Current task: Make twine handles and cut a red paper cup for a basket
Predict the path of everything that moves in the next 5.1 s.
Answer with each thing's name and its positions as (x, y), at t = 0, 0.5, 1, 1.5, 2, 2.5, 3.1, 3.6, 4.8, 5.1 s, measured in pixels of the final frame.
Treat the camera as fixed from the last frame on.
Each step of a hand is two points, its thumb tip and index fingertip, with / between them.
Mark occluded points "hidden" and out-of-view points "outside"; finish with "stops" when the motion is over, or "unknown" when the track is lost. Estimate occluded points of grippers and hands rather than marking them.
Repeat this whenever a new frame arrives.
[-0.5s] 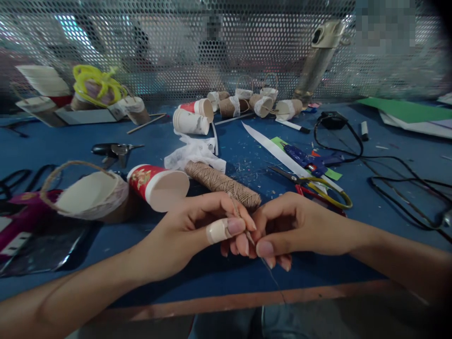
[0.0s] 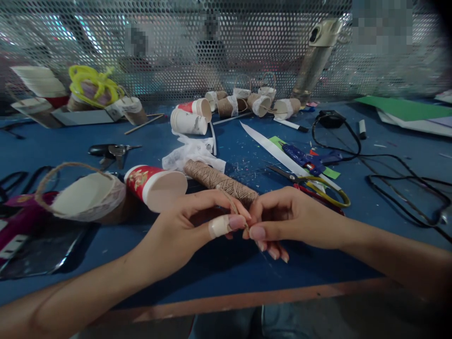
twine-wrapped wire: (249, 231) (249, 227) (246, 225) (248, 231) (246, 226) (247, 221) (247, 222) (249, 228) (247, 224) (258, 213)
left hand: (246, 222)/(247, 229) (242, 211)/(248, 215) (244, 209)/(248, 214) (244, 211)/(244, 220) (241, 209)/(244, 220) (242, 211)/(245, 219) (241, 210)/(242, 220) (243, 219)/(249, 223) (247, 220)/(241, 226) (241, 215)/(237, 227)
right hand: (250, 243)/(254, 240) (246, 234)/(251, 239) (244, 234)/(251, 240) (246, 236)/(251, 245) (246, 229)/(254, 239) (246, 224)/(256, 233) (245, 228)/(253, 233) (252, 241)/(259, 239) (245, 239)/(255, 235) (253, 223)/(262, 225)

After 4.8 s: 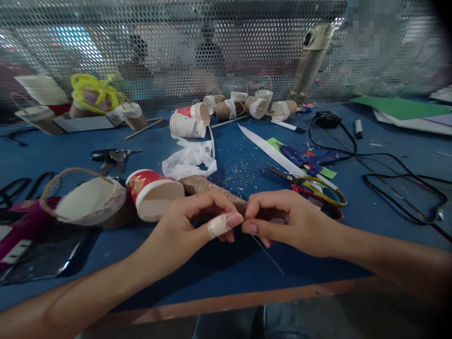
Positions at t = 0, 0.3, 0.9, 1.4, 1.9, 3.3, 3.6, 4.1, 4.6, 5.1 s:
twine-wrapped wire: (244, 224) (254, 213) (260, 218) (243, 226) stops
left hand: (244, 221)/(238, 227) (239, 216)/(236, 228) (239, 219)/(243, 205) (235, 216)/(234, 230) (235, 216)/(244, 225) (239, 220)/(242, 227) (241, 226)/(245, 230) (240, 224)/(243, 229) (241, 232)/(247, 235) (239, 227)/(246, 231)
right hand: (242, 239)/(252, 235) (249, 224)/(259, 225) (258, 223)/(263, 230) (246, 247)/(252, 242) (247, 244)/(256, 244) (244, 236)/(252, 238) (246, 241)/(254, 242) (247, 237)/(254, 242) (248, 241)/(255, 244) (244, 236)/(254, 242)

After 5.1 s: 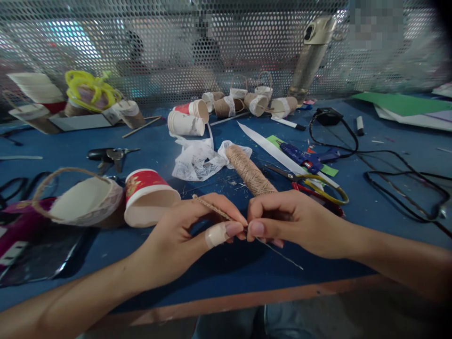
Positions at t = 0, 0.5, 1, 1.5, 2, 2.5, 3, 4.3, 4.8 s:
left hand: (239, 227)/(246, 231) (242, 228)/(245, 234) (244, 226)/(240, 242) (240, 217)/(238, 235) (242, 221)/(241, 235) (241, 220)/(235, 237) (238, 224)/(240, 234) (239, 210)/(234, 237) (228, 200)/(228, 232)
right hand: (244, 237)/(254, 243) (245, 239)/(252, 243) (244, 248)/(253, 245) (242, 238)/(251, 245) (242, 239)/(253, 243) (240, 242)/(251, 238) (249, 237)/(256, 243) (246, 238)/(256, 241) (248, 228)/(258, 236)

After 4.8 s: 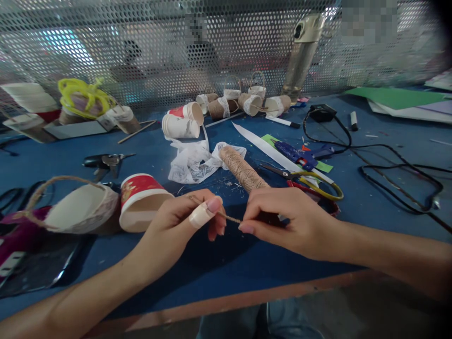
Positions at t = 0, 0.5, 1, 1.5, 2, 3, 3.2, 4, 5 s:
twine-wrapped wire: (235, 220) (235, 220) (235, 221) (235, 228) (238, 232) (233, 223) (233, 226) (235, 225) (235, 229)
left hand: (219, 202)/(222, 234) (228, 208)/(226, 239) (230, 208)/(228, 237) (221, 215)/(222, 242) (227, 215)/(225, 243) (225, 215)/(226, 239) (227, 216)/(229, 243) (237, 219)/(229, 245) (235, 218)/(228, 249)
right hand: (240, 228)/(251, 236) (238, 237)/(251, 239) (237, 236)/(253, 237) (243, 241)/(249, 245) (240, 243)/(248, 246) (238, 240)/(246, 235) (236, 238)/(244, 238) (235, 248)/(251, 241) (238, 243)/(249, 242)

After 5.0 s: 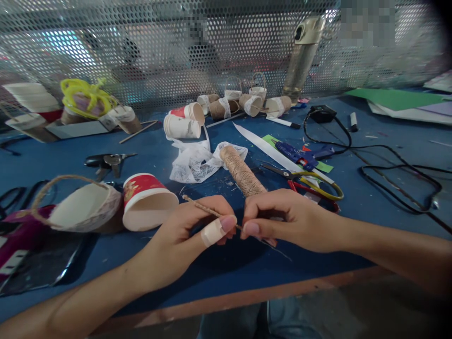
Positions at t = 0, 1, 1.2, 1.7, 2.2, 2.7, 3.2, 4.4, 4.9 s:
twine-wrapped wire: (238, 227) (237, 229) (237, 231) (237, 229) (236, 227) (235, 224) (234, 221) (236, 213) (236, 220)
left hand: (237, 216)/(230, 247) (231, 217)/(229, 245) (234, 223)/(228, 251) (233, 226)/(233, 243) (230, 225)/(237, 236) (228, 225)/(236, 233) (232, 218)/(233, 232) (234, 209)/(234, 226) (233, 215)/(231, 236)
right hand: (241, 241)/(251, 240) (246, 229)/(250, 225) (243, 234)/(245, 233) (241, 237)/(251, 238) (243, 229)/(250, 233) (242, 236)/(255, 232) (242, 230)/(252, 231) (245, 224)/(250, 224) (244, 235)/(248, 229)

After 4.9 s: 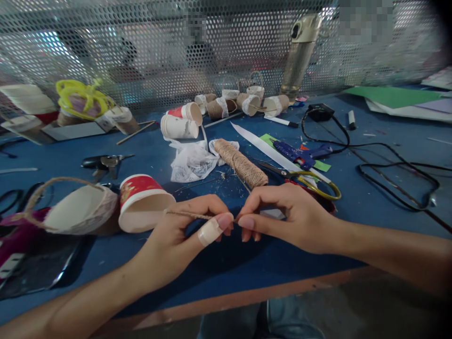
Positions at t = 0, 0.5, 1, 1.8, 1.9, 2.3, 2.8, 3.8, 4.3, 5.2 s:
twine-wrapped wire: (232, 220) (231, 222) (230, 218) (231, 221) (231, 221) (230, 218) (228, 216) (224, 220) (224, 218) (224, 214)

